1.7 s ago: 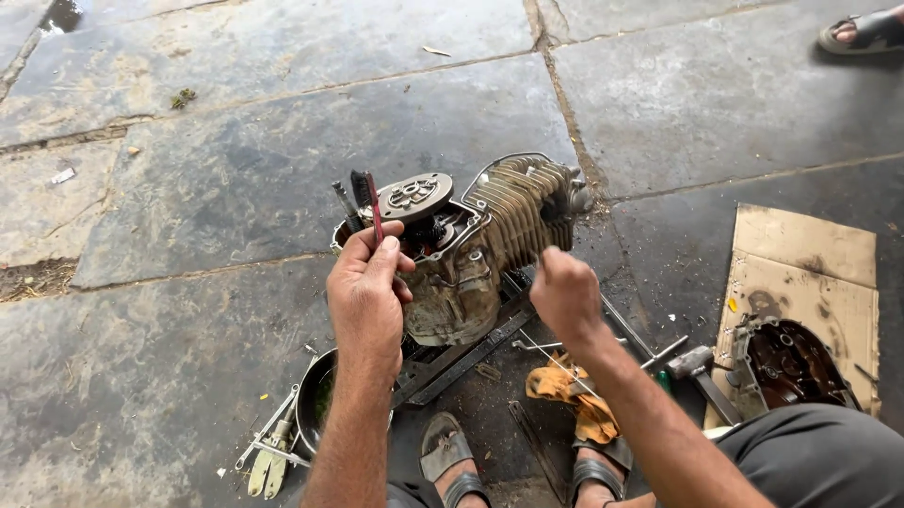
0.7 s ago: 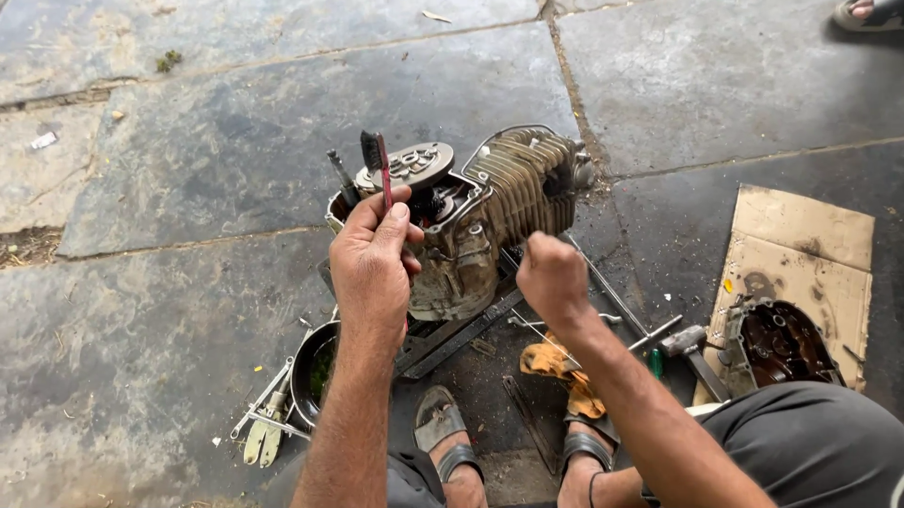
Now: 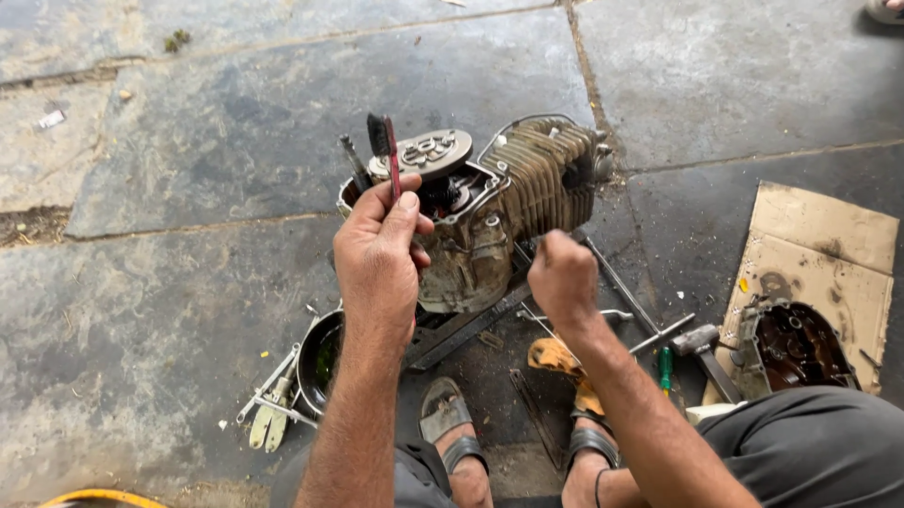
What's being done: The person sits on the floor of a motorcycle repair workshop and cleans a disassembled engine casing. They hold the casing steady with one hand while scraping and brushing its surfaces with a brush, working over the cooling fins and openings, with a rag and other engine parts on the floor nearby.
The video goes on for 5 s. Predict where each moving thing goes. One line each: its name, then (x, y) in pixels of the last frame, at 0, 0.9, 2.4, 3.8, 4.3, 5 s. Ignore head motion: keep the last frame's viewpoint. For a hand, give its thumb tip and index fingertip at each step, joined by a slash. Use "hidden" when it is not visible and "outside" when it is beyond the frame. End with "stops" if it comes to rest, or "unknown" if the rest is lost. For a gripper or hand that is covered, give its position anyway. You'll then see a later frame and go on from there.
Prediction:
thin metal wire pick: (523, 257) (529, 262) hidden hidden hidden (588, 184)
right hand: (546, 239)/(544, 249) (540, 238)/(539, 254) (570, 226)/(568, 234) (581, 213)/(579, 228) (589, 174)/(589, 187) (594, 178)/(596, 196)

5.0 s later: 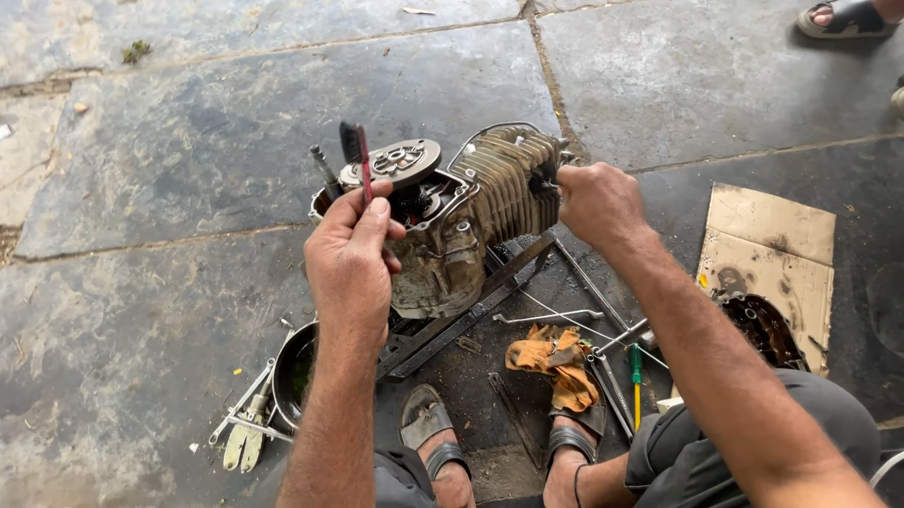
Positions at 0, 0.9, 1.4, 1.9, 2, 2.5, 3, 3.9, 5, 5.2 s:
thin metal wire pick: (559, 188) (541, 199) (544, 200) (557, 206) (559, 207) (572, 213) hidden hidden hidden (547, 192)
right hand: (564, 182)/(567, 199) (551, 202)/(551, 210) (554, 197)/(551, 206) (555, 194)/(574, 216) (585, 194)/(594, 220) (578, 221)/(571, 213) (564, 220)/(563, 233) (564, 210)/(562, 229) (562, 218)/(557, 235) (564, 203)/(560, 224)

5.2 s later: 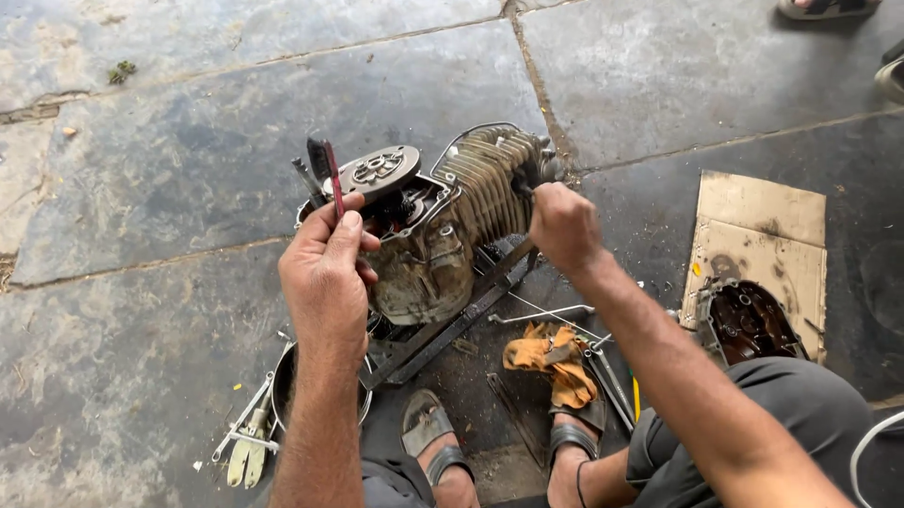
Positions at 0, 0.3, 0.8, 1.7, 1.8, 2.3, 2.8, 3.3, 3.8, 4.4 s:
right hand: (549, 202)/(547, 223) (545, 218)/(545, 233) (544, 245)/(538, 248) (549, 232)/(545, 240) (547, 223)/(545, 237) (551, 232)/(547, 242) (549, 230)/(541, 235) (553, 221)/(545, 233) (542, 213)/(540, 228) (538, 204)/(535, 204)

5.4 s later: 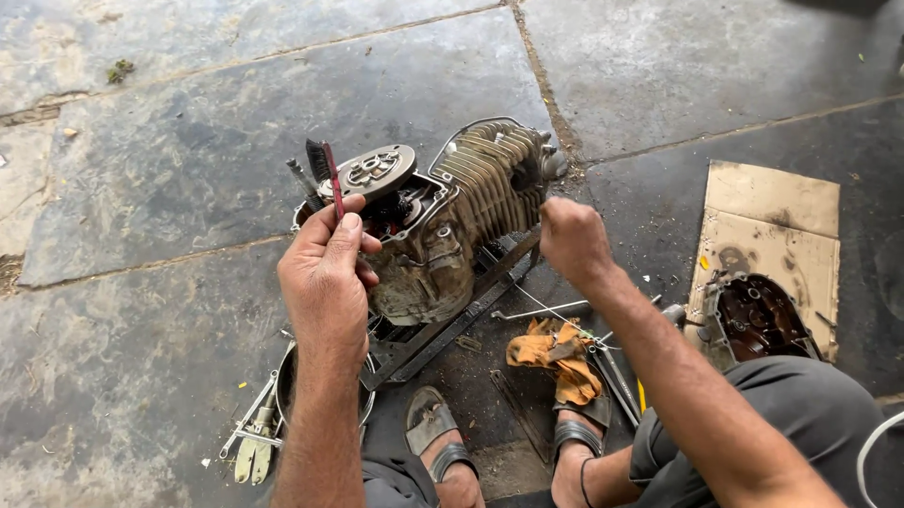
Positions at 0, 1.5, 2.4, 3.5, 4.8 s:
right hand: (552, 214)/(551, 235) (542, 213)/(544, 229) (554, 213)/(553, 231) (544, 214)/(544, 228) (551, 208)/(548, 208)

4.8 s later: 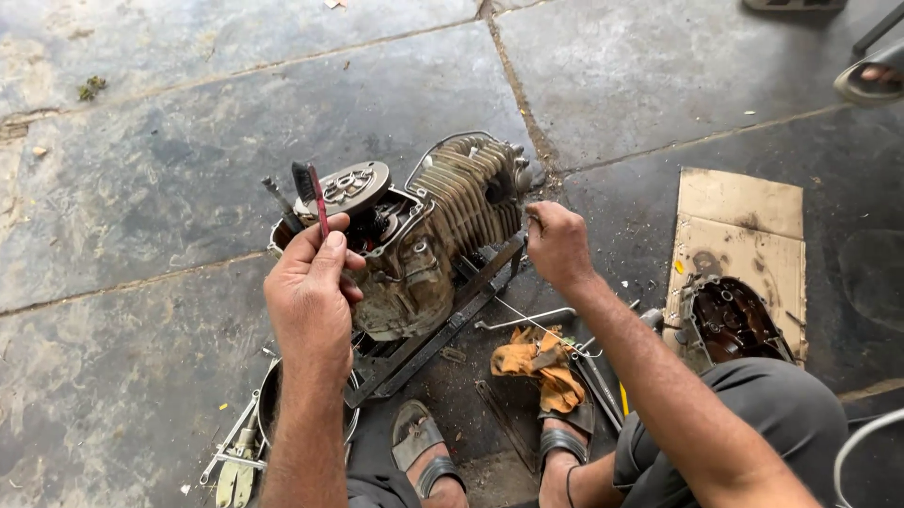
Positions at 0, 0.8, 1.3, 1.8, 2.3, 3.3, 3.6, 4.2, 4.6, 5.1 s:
thin metal wire pick: (528, 212) (524, 217) (529, 218) (534, 218) (535, 213) (579, 262) (593, 277) hidden hidden hidden
right hand: (533, 214)/(530, 214) (530, 212)/(533, 221) (533, 223)/(526, 217) (537, 220)/(531, 220) (536, 219)/(537, 232) (538, 228)/(535, 245) (541, 227)/(536, 248) (537, 233)/(537, 251) (545, 224)/(543, 246) (541, 258)/(541, 267)

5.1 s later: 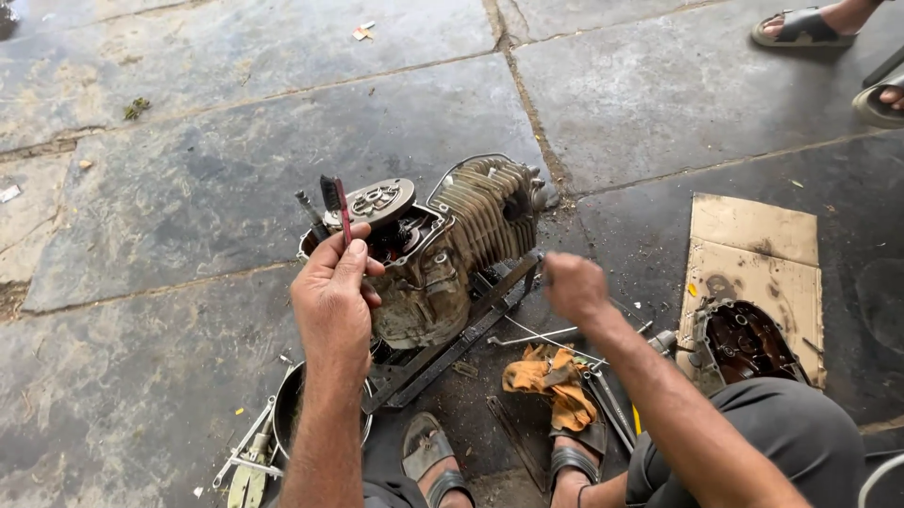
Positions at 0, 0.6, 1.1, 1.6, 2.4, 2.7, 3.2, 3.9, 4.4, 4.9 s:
thin metal wire pick: hidden (592, 279) hidden hidden (607, 289) (601, 280) (617, 282) (539, 236) (541, 257) hidden
right hand: (549, 270)/(549, 278) (536, 242)/(534, 258) (546, 256)/(542, 271) (541, 213)/(543, 236) (545, 248)/(550, 269) (539, 236)/(540, 255) (549, 252)/(552, 266) (550, 239)/(540, 235) (549, 246)/(546, 259) (541, 240)/(538, 246)

